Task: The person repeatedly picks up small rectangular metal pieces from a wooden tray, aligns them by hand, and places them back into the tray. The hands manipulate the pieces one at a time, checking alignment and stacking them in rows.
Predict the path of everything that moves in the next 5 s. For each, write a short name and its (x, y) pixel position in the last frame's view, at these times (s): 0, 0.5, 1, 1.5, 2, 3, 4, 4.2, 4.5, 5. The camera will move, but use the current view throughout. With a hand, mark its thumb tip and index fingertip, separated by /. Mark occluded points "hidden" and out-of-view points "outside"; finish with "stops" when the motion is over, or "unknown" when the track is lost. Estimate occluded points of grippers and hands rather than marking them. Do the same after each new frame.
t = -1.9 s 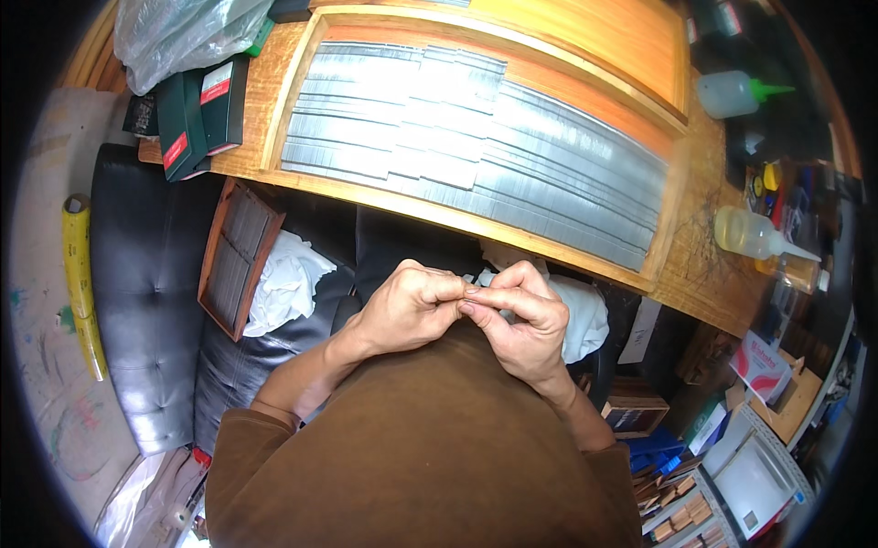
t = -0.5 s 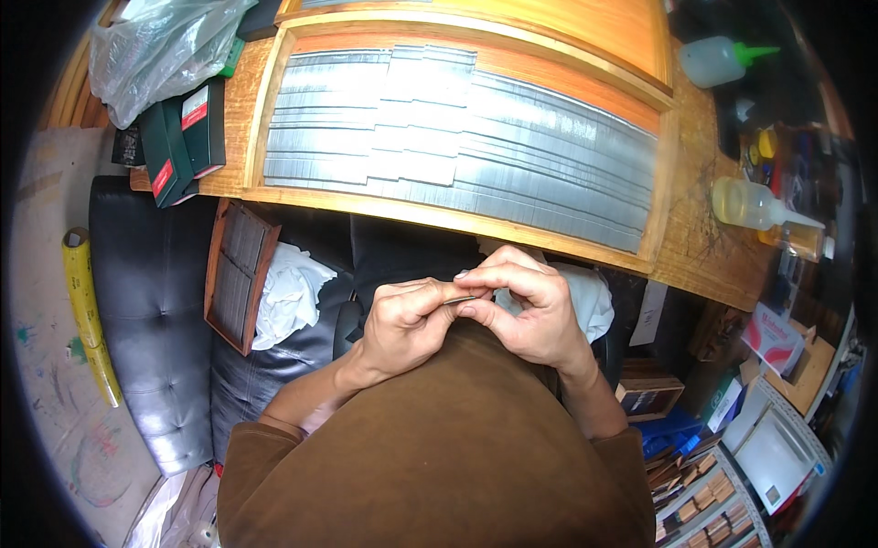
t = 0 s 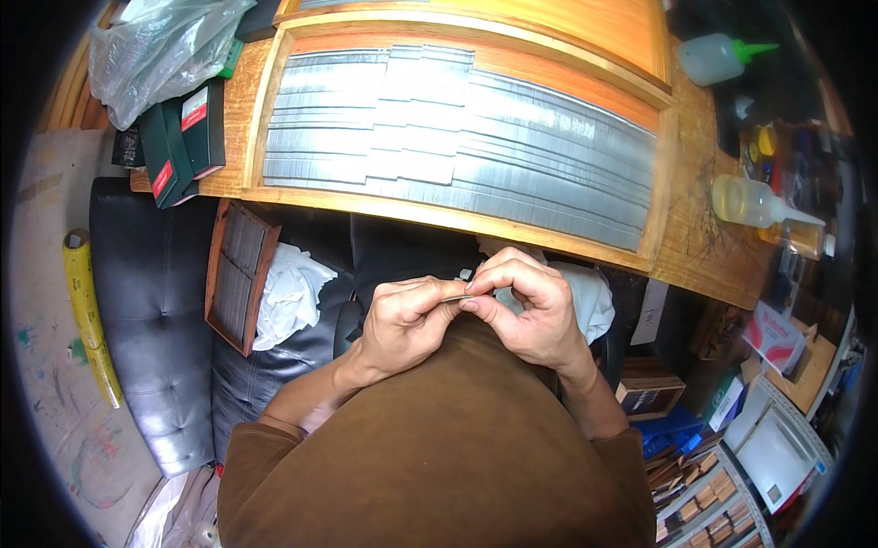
stack of thin metal needles: (458, 299) (458, 302) (459, 303) (458, 305) (458, 305) (472, 304) (561, 283) (597, 78) (549, 46) (479, 338)
left hand: (464, 301)/(470, 286) (460, 304)/(471, 288) (460, 307)/(474, 292) (460, 308)/(473, 293) (462, 310)/(474, 294) (474, 309)/(486, 289) (544, 273)/(602, 253) (600, 82)/(608, 55) (577, 37)/(570, 27) (504, 320)/(507, 326)
right hand: (466, 300)/(474, 292) (466, 307)/(475, 295) (465, 310)/(475, 298) (460, 313)/(469, 300) (460, 313)/(471, 302) (480, 301)/(487, 296) (574, 275)/(592, 266) (609, 66)/(614, 39) (566, 3)/outside (495, 298)/(489, 285)

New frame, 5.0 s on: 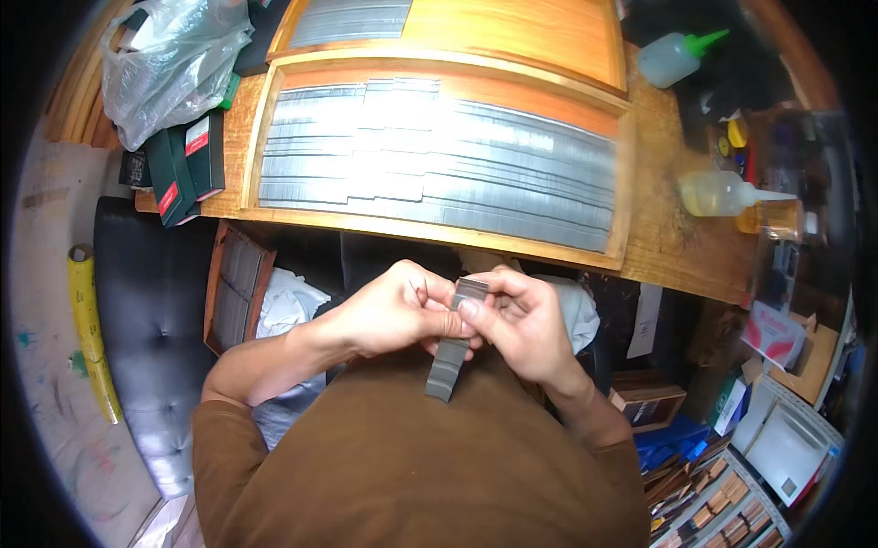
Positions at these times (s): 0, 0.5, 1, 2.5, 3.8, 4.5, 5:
stack of thin metal needles: (454, 340) (448, 287) (429, 302) (433, 314) (429, 312) (428, 310) (445, 310)
left hand: (476, 321)/(481, 327) (456, 293)/(459, 290) (439, 308)/(445, 295) (438, 324)/(446, 309) (435, 318)/(443, 303) (437, 319)/(442, 301) (438, 307)/(445, 299)
right hand: (466, 301)/(461, 290) (450, 285)/(448, 270) (430, 306)/(433, 294) (432, 322)/(434, 305) (437, 317)/(441, 307) (438, 311)/(443, 305) (622, 254)/(625, 255)

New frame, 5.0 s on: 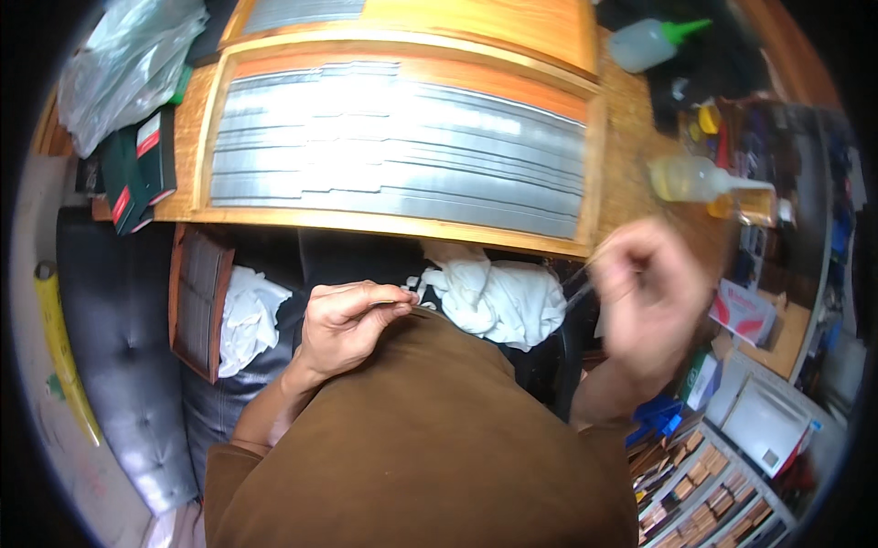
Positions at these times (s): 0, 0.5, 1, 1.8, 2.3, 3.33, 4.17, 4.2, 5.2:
stack of thin metal needles: (410, 306) (477, 302) (658, 269) (460, 305) (406, 303) (393, 309) (399, 311) stops
left hand: (403, 303)/(409, 295) (477, 306)/(493, 293) (649, 270)/(649, 267) (477, 279)/(476, 285) (406, 309)/(411, 292) (393, 311)/(404, 297) (400, 316)/(412, 307) stops
right hand: (597, 246)/(599, 247) (508, 299)/(517, 290) (657, 266)/(672, 254) (471, 258)/(460, 258) (403, 306)/(398, 293) (391, 312)/(386, 300) (396, 320)/(393, 302) (396, 320)/(393, 302) (401, 321)/(400, 296)

